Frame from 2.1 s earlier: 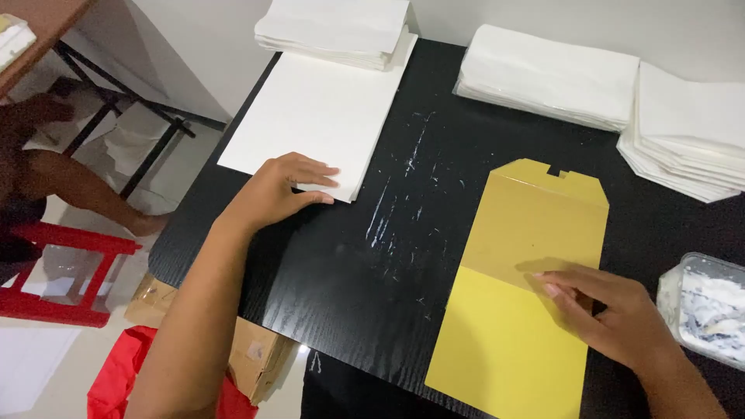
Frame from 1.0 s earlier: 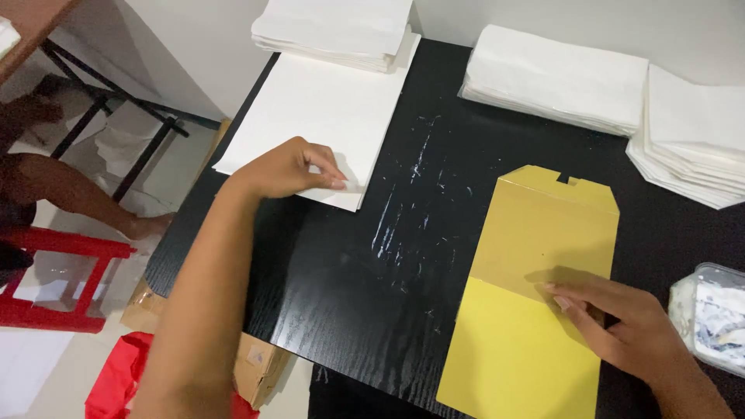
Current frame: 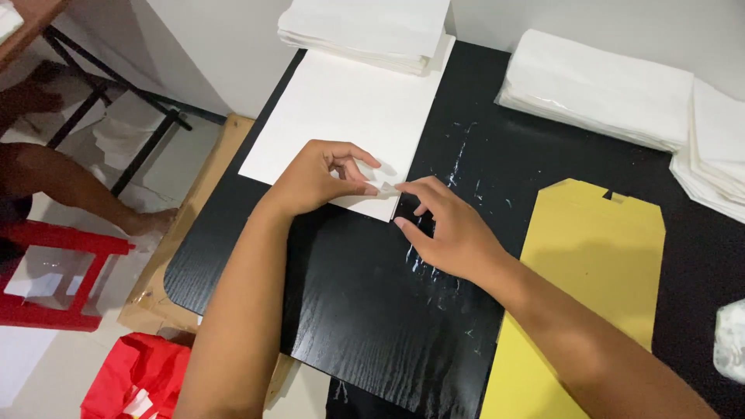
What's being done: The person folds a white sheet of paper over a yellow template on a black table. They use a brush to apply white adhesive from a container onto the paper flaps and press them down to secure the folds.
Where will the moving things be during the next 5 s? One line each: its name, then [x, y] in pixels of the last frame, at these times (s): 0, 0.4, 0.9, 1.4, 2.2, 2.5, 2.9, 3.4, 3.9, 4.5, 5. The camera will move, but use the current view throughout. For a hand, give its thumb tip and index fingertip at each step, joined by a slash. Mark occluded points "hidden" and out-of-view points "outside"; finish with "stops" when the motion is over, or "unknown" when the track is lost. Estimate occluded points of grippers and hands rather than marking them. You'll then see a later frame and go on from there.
white paper sheet: [348, 123] [347, 125] [345, 122] [342, 124] [347, 125] [346, 125] [341, 124] [334, 121] [332, 119] [297, 102] [324, 127]
left hand: [375, 197]/[379, 167] [374, 199]/[377, 170] [372, 166]/[371, 160] [370, 175]/[369, 166] [369, 189]/[371, 172] [361, 180]/[367, 171] [368, 177]/[376, 169] [373, 200]/[383, 182] [368, 197]/[379, 181] [317, 134]/[341, 133] [176, 139]/[173, 141]
right hand: [401, 225]/[398, 191] [399, 229]/[389, 197] [395, 233]/[385, 209] [399, 222]/[389, 178] [401, 229]/[387, 200] [399, 230]/[384, 201] [404, 218]/[394, 204] [422, 82]/[422, 59] [399, 63]/[392, 61] [421, 45]/[365, 36] [448, 126]/[376, 83]

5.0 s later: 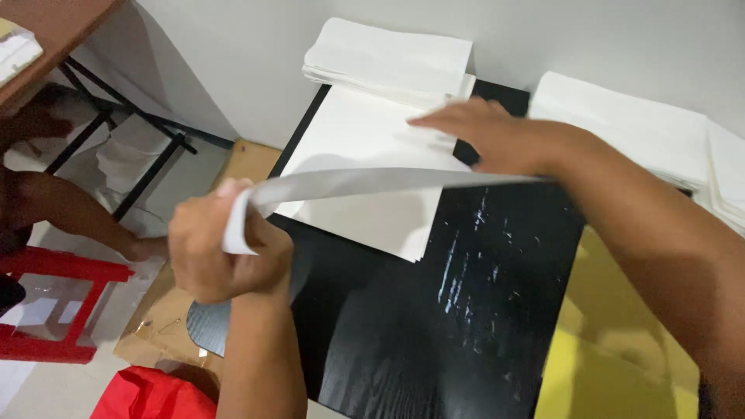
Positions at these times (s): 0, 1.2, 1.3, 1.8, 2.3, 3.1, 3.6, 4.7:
white paper sheet: [384, 179] [563, 384] [582, 386] outside outside outside outside [697, 324]
yellow template: [623, 343] [623, 343] [623, 343] [623, 343] [623, 343] [623, 343] [596, 360] [388, 338]
left hand: [240, 194]/[234, 194] [541, 256]/[611, 223] [585, 259]/[648, 232] outside outside [566, 182]/[563, 201] [643, 255]/[629, 207] [348, 175]/[352, 177]
right hand: [483, 167]/[411, 124] outside outside outside outside outside outside outside

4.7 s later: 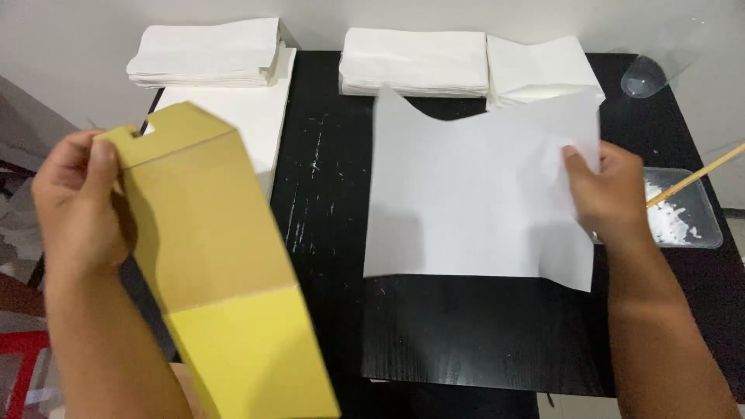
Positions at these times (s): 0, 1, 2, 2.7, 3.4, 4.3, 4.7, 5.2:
white paper sheet: [483, 196] [452, 210] [421, 187] stops
yellow template: [221, 279] [373, 260] [411, 255] [413, 257] [415, 253] stops
left hand: [106, 142]/[116, 143] [356, 126]/[372, 127] [386, 151]/[389, 148] [396, 166]/[405, 144] [391, 155]/[400, 149] [458, 237]/[439, 187] [462, 236]/[444, 187] [463, 243]/[438, 178]
right hand: [569, 149]/[565, 167] [450, 200]/[446, 169] [479, 179]/[467, 157] stops

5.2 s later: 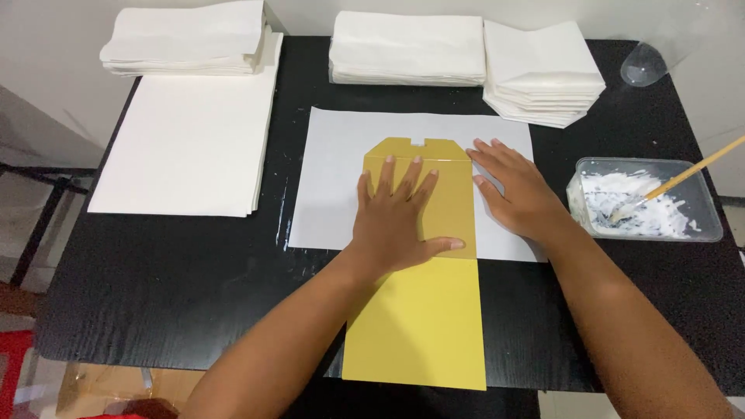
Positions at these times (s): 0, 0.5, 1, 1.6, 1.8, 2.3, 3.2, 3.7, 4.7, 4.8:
white paper sheet: [418, 184] [418, 184] [418, 184] [418, 184] [418, 184] [418, 184] [404, 181] [381, 181] [392, 180] [388, 179]
left hand: [462, 244]/[435, 175] [462, 247]/[431, 171] [461, 248]/[430, 170] [423, 198]/[414, 162] [421, 213]/[414, 164] [422, 214]/[416, 164] [420, 215]/[415, 167] [409, 200]/[411, 168] [416, 215]/[417, 166] [417, 216]/[417, 169]
right hand: [478, 176]/[467, 154] [477, 177]/[468, 156] [477, 175]/[468, 155] [479, 178]/[468, 157] [479, 178]/[468, 156] [482, 172]/[498, 139] [498, 160]/[523, 104] [418, 174]/[424, 119] [442, 253]/[453, 208] [441, 254]/[454, 207]

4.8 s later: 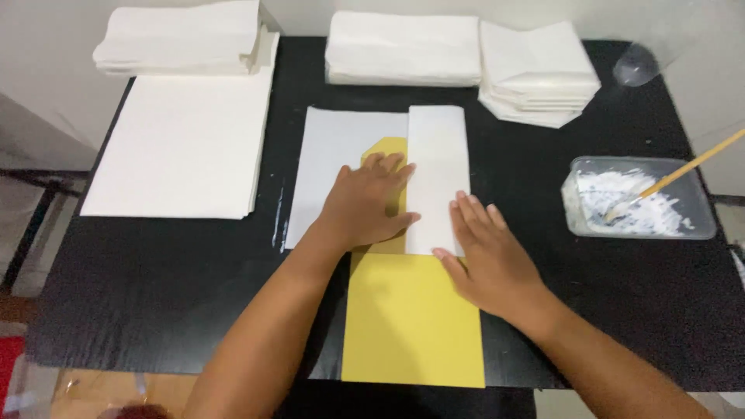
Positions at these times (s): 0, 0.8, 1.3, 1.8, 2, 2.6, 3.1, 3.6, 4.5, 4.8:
left hand: [414, 217]/[413, 170] [477, 204]/[486, 172] [488, 174]/[477, 144] [490, 153]/[484, 113] [471, 181]/[481, 155] [474, 171]/[475, 152] [475, 164]/[472, 131] [427, 267]/[444, 234] [425, 262]/[433, 235] [333, 129]/[314, 112]
right hand: [438, 255]/[450, 208] [437, 255]/[453, 222] [437, 250]/[453, 213] [440, 248]/[453, 209] [444, 250]/[454, 212] [442, 265]/[454, 215] [445, 262]/[455, 211] [449, 257]/[452, 212] [390, 142]/[398, 117] [391, 143]/[398, 118]

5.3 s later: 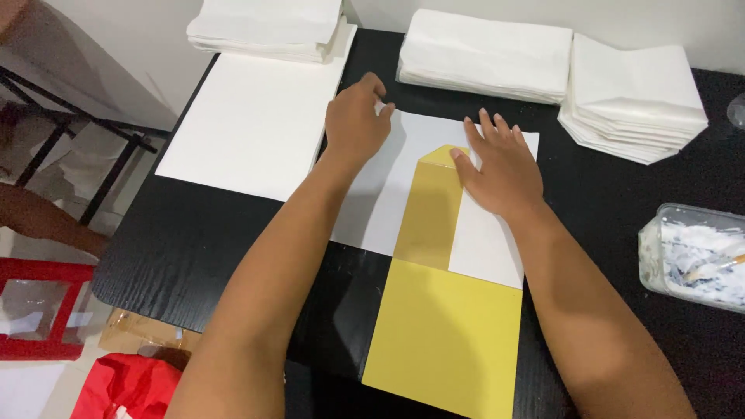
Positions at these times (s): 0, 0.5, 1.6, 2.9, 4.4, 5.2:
white paper sheet: [436, 192] [436, 192] [459, 199] [470, 199] stops
left hand: [388, 108]/[379, 99] [390, 142]/[377, 123] [437, 159]/[428, 172] [468, 229]/[472, 191] [483, 222]/[469, 190] [466, 204]/[472, 168]
right hand: [456, 150]/[467, 121] [454, 151]/[466, 125] [455, 150]/[465, 124] [488, 129]/[485, 117] [423, 141]/[416, 133] [489, 232]/[498, 195]

